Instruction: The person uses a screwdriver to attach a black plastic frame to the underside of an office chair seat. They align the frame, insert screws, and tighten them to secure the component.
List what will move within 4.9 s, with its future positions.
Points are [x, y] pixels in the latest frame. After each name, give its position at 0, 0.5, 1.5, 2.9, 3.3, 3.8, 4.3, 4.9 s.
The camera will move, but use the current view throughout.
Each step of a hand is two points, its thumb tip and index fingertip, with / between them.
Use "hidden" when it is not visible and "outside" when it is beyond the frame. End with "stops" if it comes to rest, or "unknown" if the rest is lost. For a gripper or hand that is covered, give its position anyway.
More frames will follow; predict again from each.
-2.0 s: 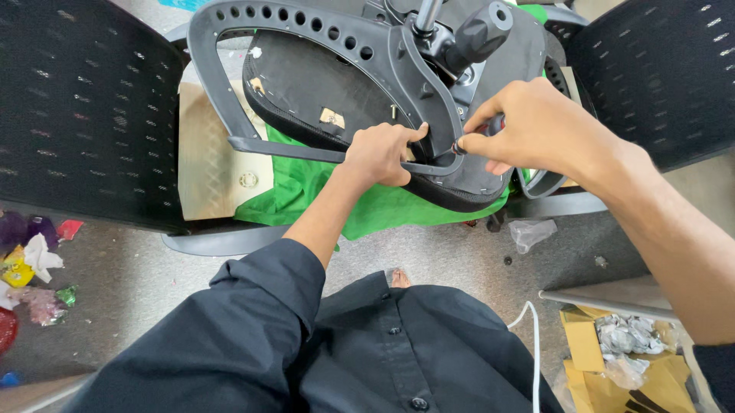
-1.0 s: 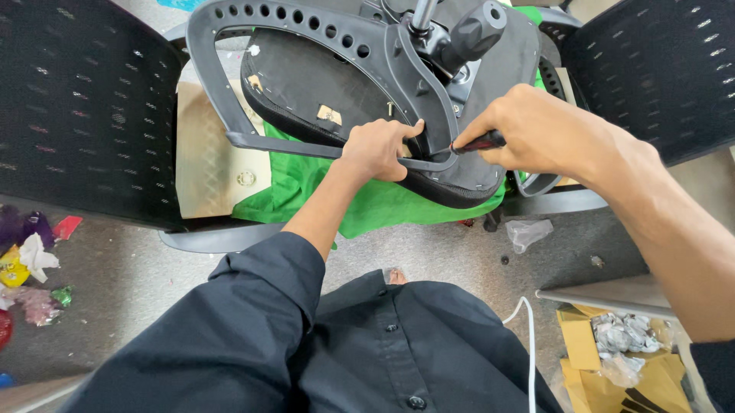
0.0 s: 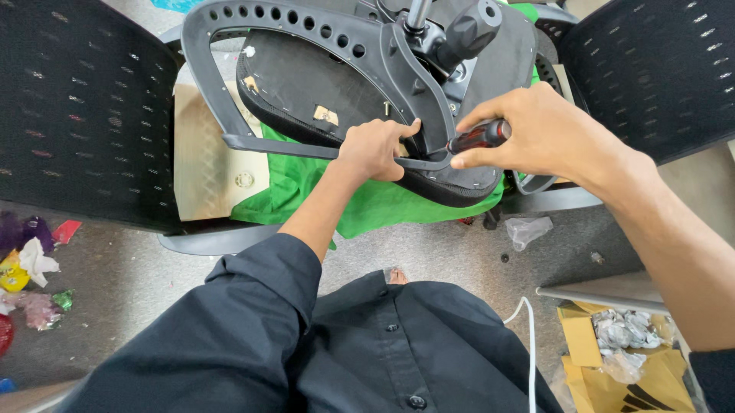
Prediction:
right hand: [457, 166]/[463, 129] [477, 168]/[460, 144] [457, 168]/[466, 134] [474, 151]/[464, 124] [452, 137]/[471, 128] [474, 156]/[464, 133] [464, 143]/[470, 123] [461, 140]/[479, 128]

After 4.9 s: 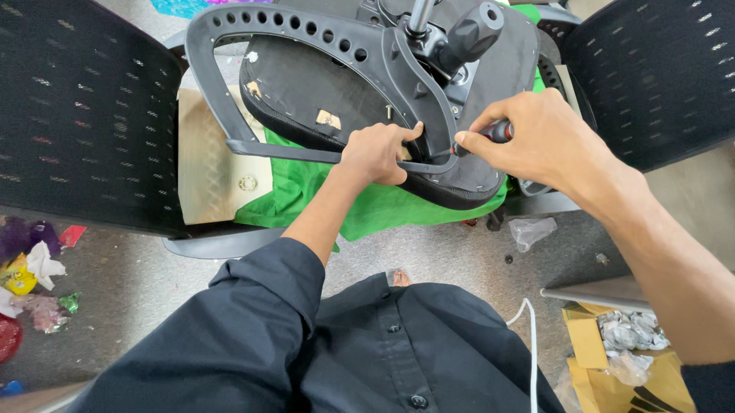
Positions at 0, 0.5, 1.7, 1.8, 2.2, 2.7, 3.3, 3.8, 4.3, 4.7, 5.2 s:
black and red screwdriver: [477, 138] [472, 143] [471, 141] [472, 139] [473, 139] [476, 143] [480, 145] [473, 155] [475, 152] [474, 166] [480, 154]
left hand: [394, 173]/[422, 127] [393, 172]/[422, 127] [393, 172]/[421, 127] [392, 173]/[421, 127] [409, 185]/[413, 139] [419, 135]/[415, 141] [422, 138]/[424, 145] stops
right hand: [462, 143]/[480, 130] [475, 157]/[463, 127] [449, 157]/[465, 136] [457, 152]/[469, 132] [461, 148]/[464, 128] [468, 150]/[468, 131] [471, 151]/[480, 133] [445, 163]/[451, 144] [467, 161]/[471, 139] [473, 181]/[452, 160] [458, 158]/[483, 145]

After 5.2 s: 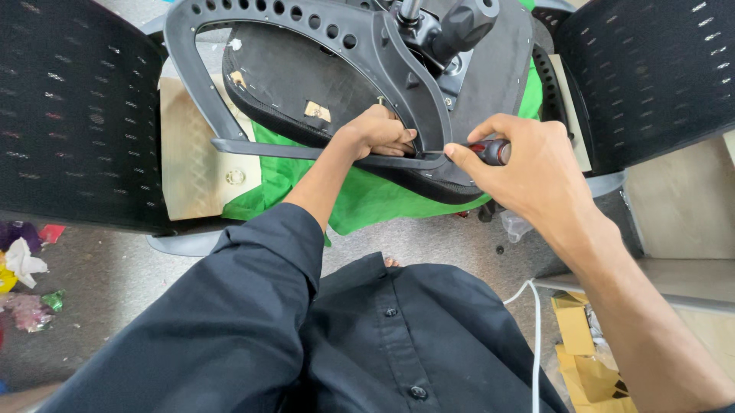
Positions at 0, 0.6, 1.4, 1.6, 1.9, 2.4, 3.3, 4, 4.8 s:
black and red screwdriver: [474, 151] [466, 158] [461, 156] [459, 157] [468, 148] [463, 150] [468, 150] [489, 141] [474, 144]
left hand: [414, 133]/[417, 139] [413, 131]/[415, 138] [413, 133]/[414, 139] [413, 132]/[414, 138] [412, 133]/[413, 139] [412, 132]/[412, 139] [412, 132]/[414, 138] [411, 137]/[400, 143] [412, 156]/[415, 146]
right hand: [452, 155]/[478, 142] [457, 175]/[447, 151] [456, 173]/[449, 148] [451, 173]/[435, 148] [439, 154]/[468, 135] [458, 164]/[449, 130] [465, 161]/[462, 130] [482, 154]/[493, 134] [470, 154]/[474, 135]

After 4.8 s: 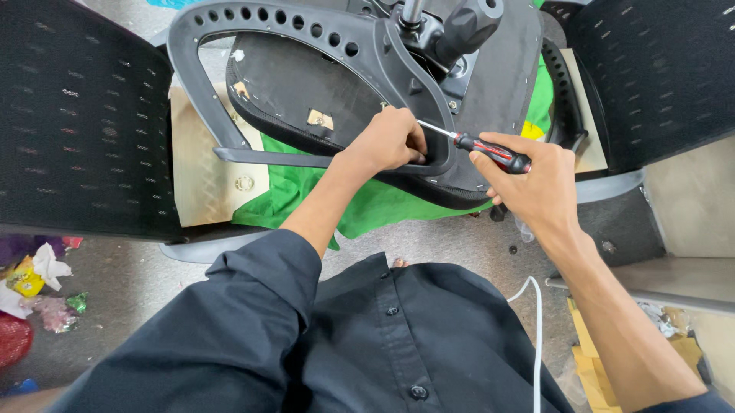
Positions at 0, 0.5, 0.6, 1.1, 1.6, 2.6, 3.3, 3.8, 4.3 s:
left hand: [417, 159]/[420, 149] [418, 157]/[422, 155] [416, 157]/[421, 154] [428, 163]/[415, 146] [434, 163]/[416, 143] [441, 160]/[417, 143] [433, 159]/[404, 142] [432, 158]/[416, 138] [424, 160]/[420, 147]

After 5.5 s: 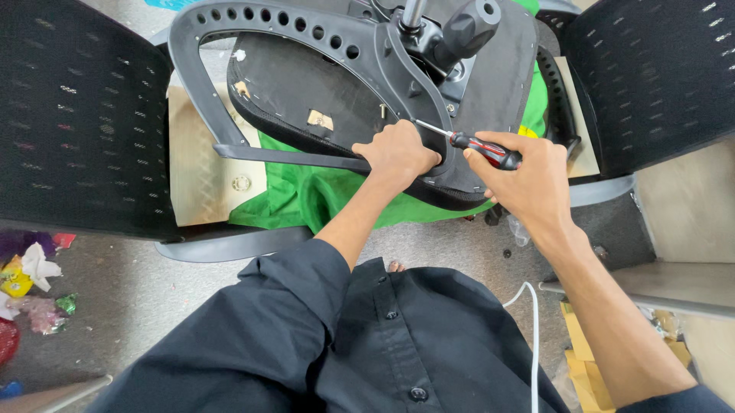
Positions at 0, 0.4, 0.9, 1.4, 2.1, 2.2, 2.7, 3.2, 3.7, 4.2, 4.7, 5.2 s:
left hand: [435, 165]/[414, 150] [436, 163]/[411, 145] [433, 164]/[407, 142] [436, 164]/[411, 149] [423, 164]/[418, 153] [416, 159]/[419, 151] [416, 154]/[423, 155] [415, 156]/[422, 154] [414, 161]/[417, 160] [413, 158]/[406, 158] [415, 161]/[415, 155] [404, 158]/[421, 151]

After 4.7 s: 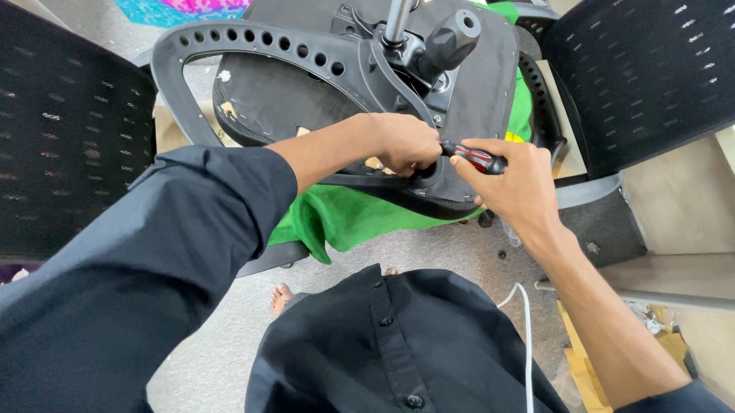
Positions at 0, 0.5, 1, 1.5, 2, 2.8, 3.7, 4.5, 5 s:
black and red screwdriver: [461, 151] [459, 152] [459, 151] [461, 149] [481, 167] [472, 180] [460, 180] [460, 178] [463, 175]
left hand: [404, 170]/[404, 164] [393, 167]/[410, 160] [399, 158]/[398, 157] [409, 150]/[407, 155] stops
right hand: [455, 162]/[463, 144] [454, 163]/[464, 146] [455, 162]/[464, 145] [456, 160]/[466, 144] [478, 177]/[486, 162] [469, 188]/[472, 173] [452, 186]/[462, 174] [456, 184]/[461, 155] [445, 167]/[461, 163]

